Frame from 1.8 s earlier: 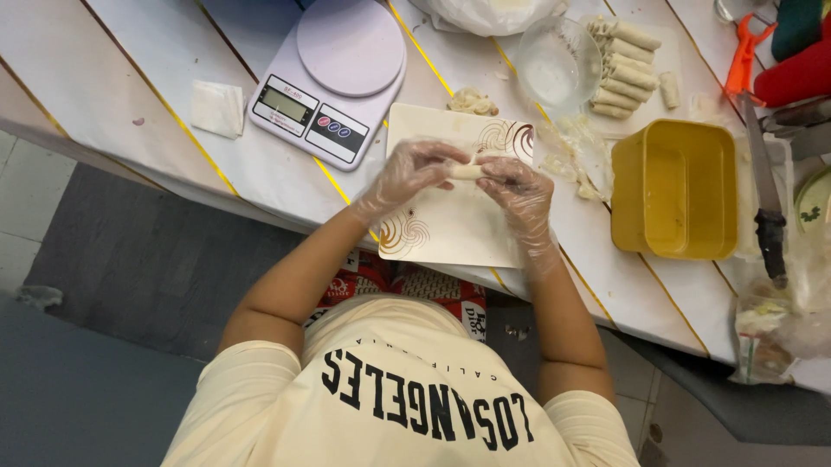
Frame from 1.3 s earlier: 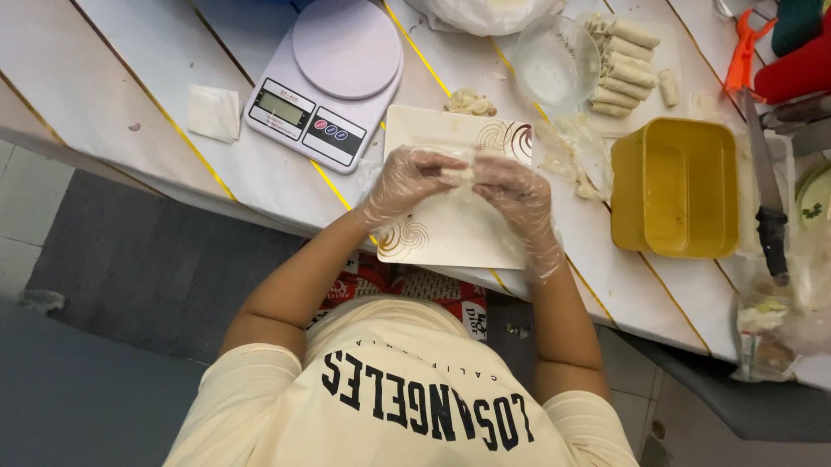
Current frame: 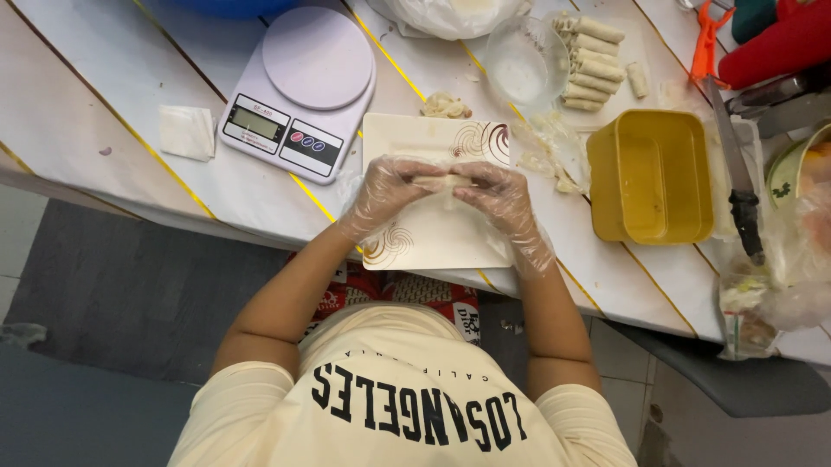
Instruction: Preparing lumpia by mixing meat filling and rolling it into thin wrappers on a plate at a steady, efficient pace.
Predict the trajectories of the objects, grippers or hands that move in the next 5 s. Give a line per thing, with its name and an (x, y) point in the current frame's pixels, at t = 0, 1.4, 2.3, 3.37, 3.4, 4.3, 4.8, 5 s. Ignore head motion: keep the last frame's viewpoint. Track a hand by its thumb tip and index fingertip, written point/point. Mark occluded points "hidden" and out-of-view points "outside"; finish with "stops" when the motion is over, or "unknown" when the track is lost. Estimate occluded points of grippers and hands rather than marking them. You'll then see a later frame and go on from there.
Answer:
rolled lumpia: (444, 182) (590, 112) (612, 45) hidden hidden hidden (599, 45) (599, 45)
thin lumpia wrapper: hidden hidden outside outside outside (469, 32) (439, 152) (444, 155)
left hand: (447, 193)/(447, 169) (406, 88)/(402, 83) (358, 26)/(355, 19) outside (283, 2)/outside (373, 44)/(383, 30) (424, 130)/(426, 122) (424, 125)/(428, 112)
right hand: (449, 193)/(457, 169) (583, 104)/(586, 97) (623, 36)/(641, 23) outside outside outside (486, 120)/(489, 102) (480, 126)/(486, 109)

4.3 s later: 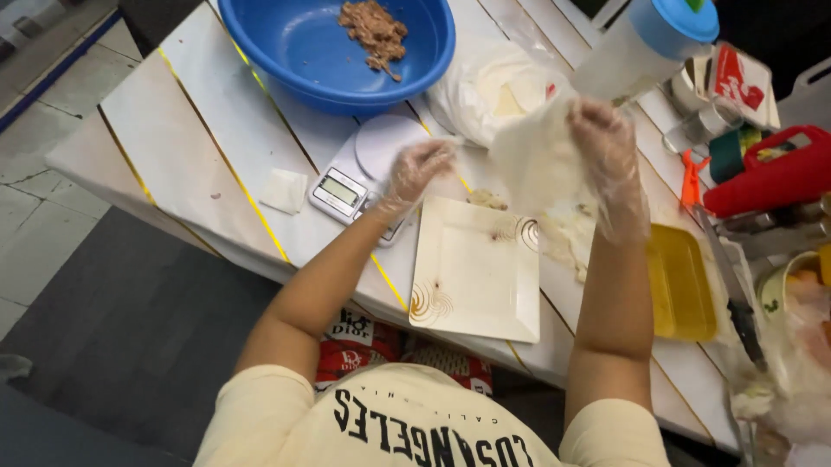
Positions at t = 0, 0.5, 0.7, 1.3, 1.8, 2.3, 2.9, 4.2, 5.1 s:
thin lumpia wrapper: (538, 156) (498, 235) (499, 238) (508, 237) (502, 250) (496, 252) (504, 242) (477, 244) (474, 246)
left hand: (444, 152)/(452, 143) (473, 219)/(473, 212) (473, 215)/(476, 205) (506, 206)/(505, 190) (497, 215)/(500, 200) (495, 205)/(499, 204) (493, 216)/(501, 196) (486, 225)/(494, 197) (491, 214)/(488, 193)
right hand: (569, 124)/(574, 111) (525, 217)/(527, 204) (517, 221)/(522, 210) (517, 215)/(518, 217) (522, 215)/(526, 220) (510, 222)/(513, 218) (538, 208)/(536, 212) (485, 234)/(487, 239) (487, 233)/(491, 240)

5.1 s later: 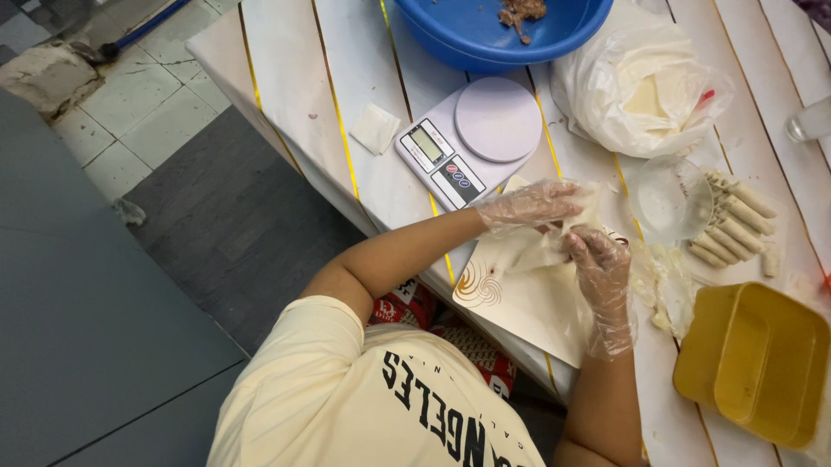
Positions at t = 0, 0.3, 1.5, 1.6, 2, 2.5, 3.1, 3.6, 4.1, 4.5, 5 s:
thin lumpia wrapper: (548, 241) (558, 240) (581, 234) (583, 233) (581, 231) (577, 241) (580, 240) (579, 253) (581, 249) (582, 251) (581, 242)
left hand: (578, 215)/(583, 191) (574, 221)/(578, 213) (576, 185)/(583, 178) (582, 180)/(591, 181) (569, 195)/(584, 177) (581, 217)/(591, 205) (581, 213)/(581, 224) (586, 230)/(578, 232) (594, 230)/(591, 233) (588, 235)/(583, 235) (574, 206)/(575, 199)
right hand: (567, 233)/(568, 242) (591, 232)/(591, 239) (628, 227)/(632, 234) (630, 228)/(633, 236) (636, 227)/(641, 234) (586, 238)/(600, 223) (593, 234)/(598, 228) (588, 235)/(603, 233) (587, 235)/(598, 234) (601, 236)/(604, 234) (619, 244)/(620, 235)

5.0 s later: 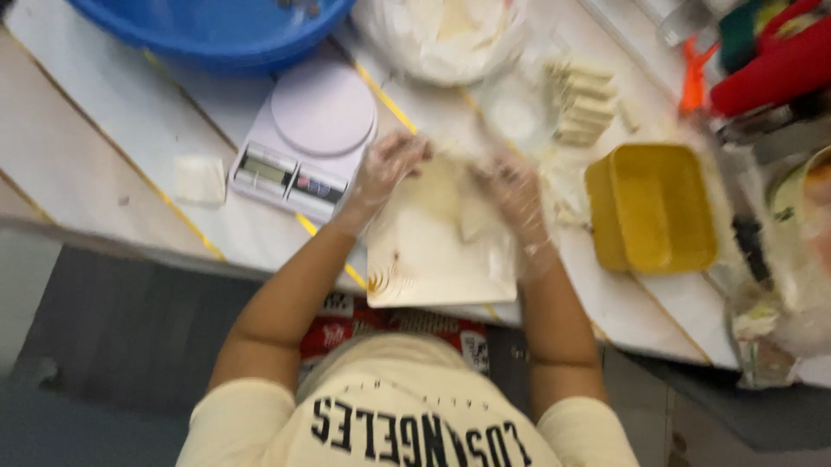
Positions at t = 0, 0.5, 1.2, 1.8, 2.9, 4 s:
thin lumpia wrapper: (452, 188) (444, 200) (444, 204) (454, 204) (515, 188) (471, 176)
left hand: (427, 159)/(426, 152) (447, 194)/(451, 162) (427, 168)/(430, 139) (456, 189)/(457, 158) unknown
right hand: (485, 173)/(482, 164) (463, 182)/(463, 163) (438, 201)/(449, 196) (465, 179)/(477, 157) (541, 161)/(545, 144) (522, 173)/(533, 168)

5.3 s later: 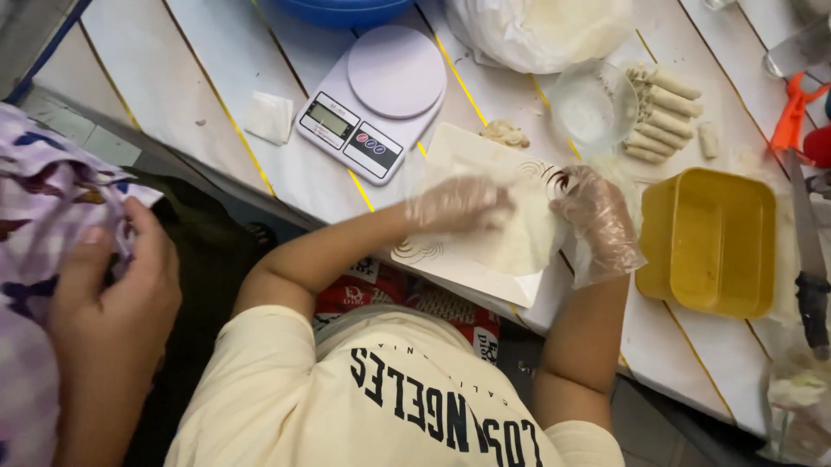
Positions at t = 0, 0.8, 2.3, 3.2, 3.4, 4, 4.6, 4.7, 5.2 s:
thin lumpia wrapper: (504, 227) (484, 220) (459, 208) stops
blue plastic basin: (344, 9) (344, 9) outside outside outside outside outside outside outside
left hand: (506, 225)/(507, 205) (474, 167)/(487, 165) (301, 12)/(239, 6) (291, 16)/outside (287, 12)/outside (294, 10)/outside (298, 8)/outside (302, 2)/outside (296, 5)/outside
right hand: (549, 206)/(563, 173) (556, 225)/(557, 214) outside outside outside outside outside outside outside

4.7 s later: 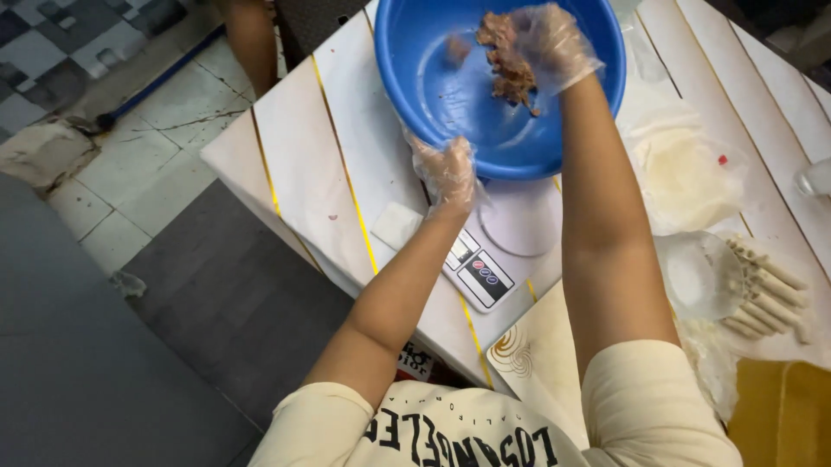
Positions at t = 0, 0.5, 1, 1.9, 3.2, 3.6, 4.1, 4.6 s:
ground meat filling: (508, 57) (508, 44) (509, 53) (514, 50) (511, 46) (510, 47) (509, 44) (518, 38)
left hand: (462, 141)/(402, 123) (460, 145)/(403, 117) (460, 149)/(410, 124) (463, 147)/(411, 117) (464, 148)/(412, 117) (466, 146)/(419, 119) (469, 148)/(417, 122) (468, 146)/(424, 116)
right hand: (501, 34)/(498, 15) (537, 57)/(534, 55) (536, 56)/(539, 48) (537, 71)/(542, 69) (527, 65)/(518, 65) (509, 47)/(510, 57) (517, 79)/(504, 50) (512, 77)/(503, 71)

